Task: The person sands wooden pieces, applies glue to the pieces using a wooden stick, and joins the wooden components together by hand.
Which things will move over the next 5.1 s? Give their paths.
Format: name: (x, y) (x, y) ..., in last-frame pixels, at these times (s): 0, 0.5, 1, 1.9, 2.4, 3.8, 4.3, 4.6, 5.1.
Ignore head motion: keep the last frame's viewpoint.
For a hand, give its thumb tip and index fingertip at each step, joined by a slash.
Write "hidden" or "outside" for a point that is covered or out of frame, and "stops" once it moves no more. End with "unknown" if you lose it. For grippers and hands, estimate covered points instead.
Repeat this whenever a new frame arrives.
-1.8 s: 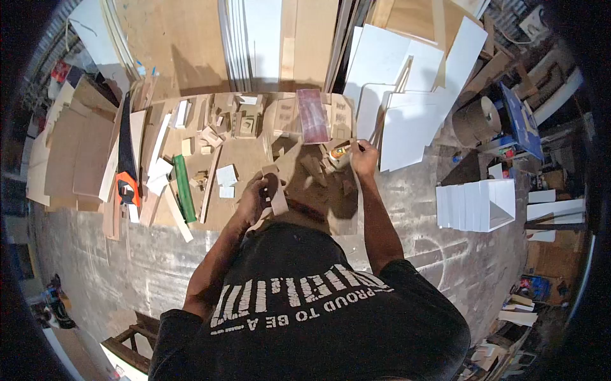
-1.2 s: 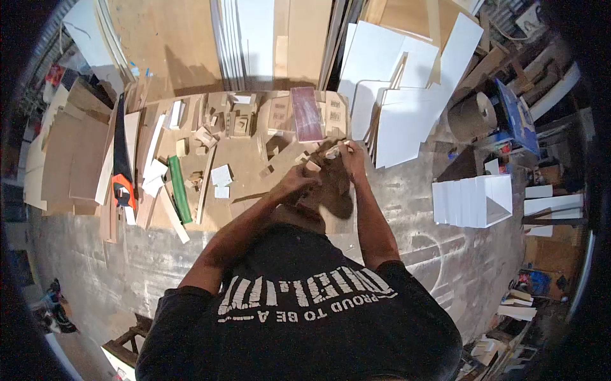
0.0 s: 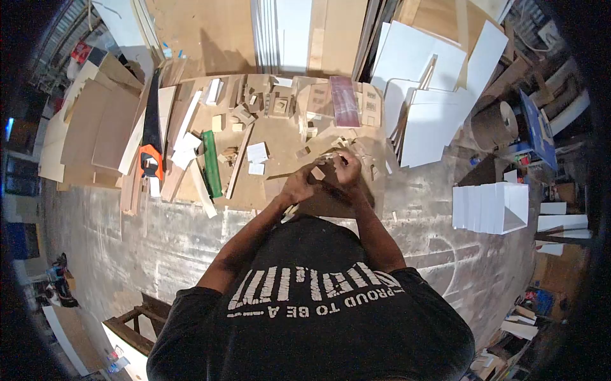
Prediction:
rectangular plywood piece: (316, 177) (315, 174) (317, 172) (297, 190) (291, 190) (284, 192) (281, 196) (280, 194) (278, 192)
thin wooden glue stick: (330, 159) (332, 157) (335, 161) (340, 161) (314, 162) (315, 166) (308, 185) (307, 192) (301, 208)
left hand: (320, 186)/(317, 161) (321, 185)/(319, 162) (324, 181)/(320, 162) (297, 168)/(308, 170) (287, 168)/(300, 163) (278, 170)/(293, 161) (279, 177)/(293, 166) (277, 175)/(291, 162) (270, 173)/(287, 161)
right hand: (337, 155)/(336, 153) (341, 154)/(338, 155) (345, 158)/(342, 160) (359, 166)/(356, 166) (335, 176)/(332, 168) (337, 175)/(332, 169) (328, 185)/(324, 181) (328, 193)/(322, 190) (324, 204)/(318, 200)

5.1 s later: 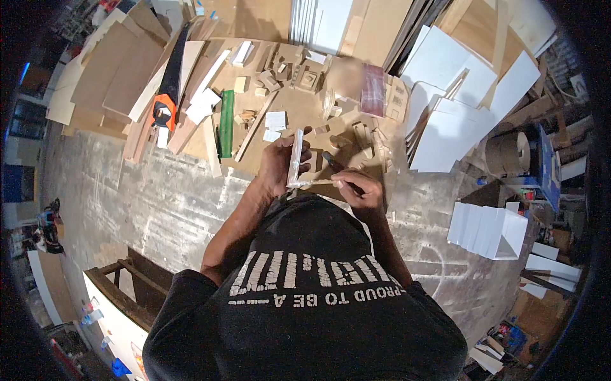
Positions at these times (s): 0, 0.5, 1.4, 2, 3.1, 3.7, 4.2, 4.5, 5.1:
rectangular plywood piece: (295, 159) (292, 156) (294, 164) (264, 164) (297, 145) (301, 151) stops
thin wooden glue stick: (314, 182) (311, 181) (344, 133) (345, 138) hidden (345, 141) stops
left hand: (292, 138)/(311, 130) (290, 137)/(308, 130) (293, 143)/(312, 137) (255, 153)/(263, 146) (290, 150)/(292, 142) (278, 152)/(281, 148) stops
right hand: (340, 181)/(335, 176) (338, 186)/(333, 179) (363, 147)/(361, 138) (352, 141)/(351, 134) (303, 149)/(297, 133) (317, 157)/(313, 146) (314, 155)/(310, 143) (312, 151)/(314, 145) (313, 150)/(317, 152)

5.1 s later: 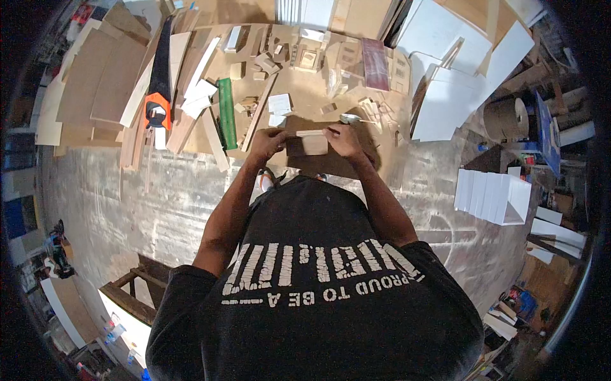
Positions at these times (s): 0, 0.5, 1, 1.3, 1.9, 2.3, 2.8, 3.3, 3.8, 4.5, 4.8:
left hand: (286, 132)/(286, 134) (289, 131)/(290, 135) (288, 132)/(290, 134) (288, 133)/(284, 143) (288, 135)/(285, 146) (289, 132)/(287, 145) (289, 132)/(288, 143) (270, 145)/(274, 146) (275, 151)/(279, 146) (272, 128)/(269, 118) (272, 129)/(270, 117)
right hand: (324, 130)/(328, 132) (323, 132)/(330, 138) (323, 131)/(327, 133) (322, 132)/(325, 134) (325, 131)/(328, 135) (329, 127)/(327, 132) (325, 131)/(332, 142) (333, 141)/(336, 139) (327, 150)/(330, 136) (331, 158)/(336, 144) (334, 167)/(338, 155)

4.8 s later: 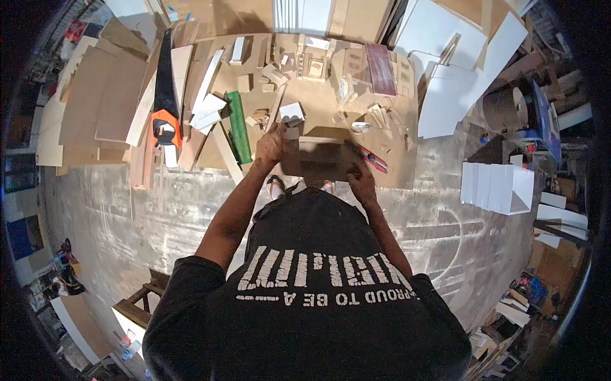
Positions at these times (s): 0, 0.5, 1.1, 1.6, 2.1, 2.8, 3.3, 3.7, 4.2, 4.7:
small white square panel: (291, 113) (290, 113) (282, 130) (308, 156) stops
left hand: (287, 142)/(283, 129) (282, 129)/(281, 118) (274, 141)/(270, 128) (301, 164)/(301, 149) (299, 170)/(302, 160) (300, 167)/(304, 153) (287, 158)/(288, 145) (287, 123)/(287, 112) (269, 128)/(268, 119) (279, 120)/(286, 107)
right hand: (350, 175)/(352, 162) (350, 171)/(352, 161) (366, 181)/(368, 172) (327, 174)/(324, 159) (319, 171)/(316, 162) (320, 167)/(319, 161) (321, 166)/(319, 157) (347, 169)/(344, 160) (348, 172)/(346, 165) (356, 178)/(357, 173)

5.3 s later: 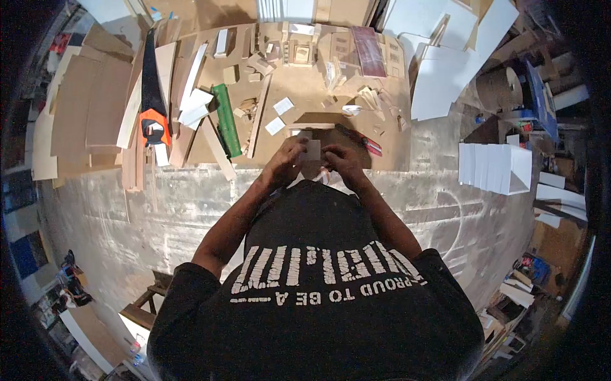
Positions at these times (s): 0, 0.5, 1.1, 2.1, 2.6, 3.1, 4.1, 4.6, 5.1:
small white square panel: (311, 150) (324, 144) (323, 140) stops
left hand: (303, 162)/(307, 148) (301, 157)/(295, 141) (295, 155)/(297, 138) (296, 152)/(292, 136) (296, 137)/(291, 112) (297, 149)/(295, 112) (298, 148)/(292, 117) stops
right hand: (327, 152)/(321, 150) (332, 144)/(334, 143) (327, 153)/(330, 139) (331, 151)/(329, 137) (332, 141)/(333, 116) (325, 151)/(326, 111) stops

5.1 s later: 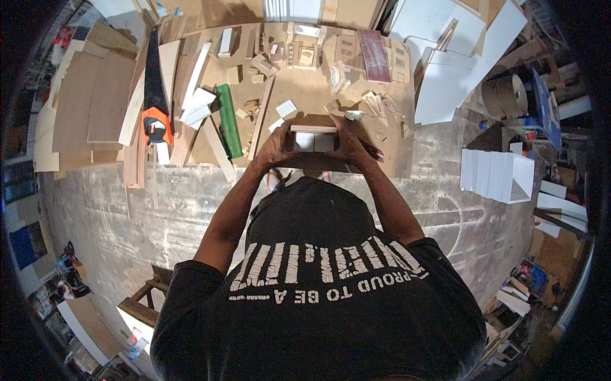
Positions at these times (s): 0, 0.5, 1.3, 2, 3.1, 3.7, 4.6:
left hand: (298, 153)/(292, 119) (301, 153)/(287, 118) (305, 151)/(294, 115) (295, 157)/(296, 144) (297, 156)/(301, 142) (300, 157)/(302, 142) (293, 141)/(285, 119)
right hand: (327, 155)/(331, 116) (325, 155)/(334, 112) (326, 155)/(334, 115) (319, 157)/(315, 141) (332, 154)/(326, 143) (332, 155)/(326, 143) (334, 137)/(337, 119)

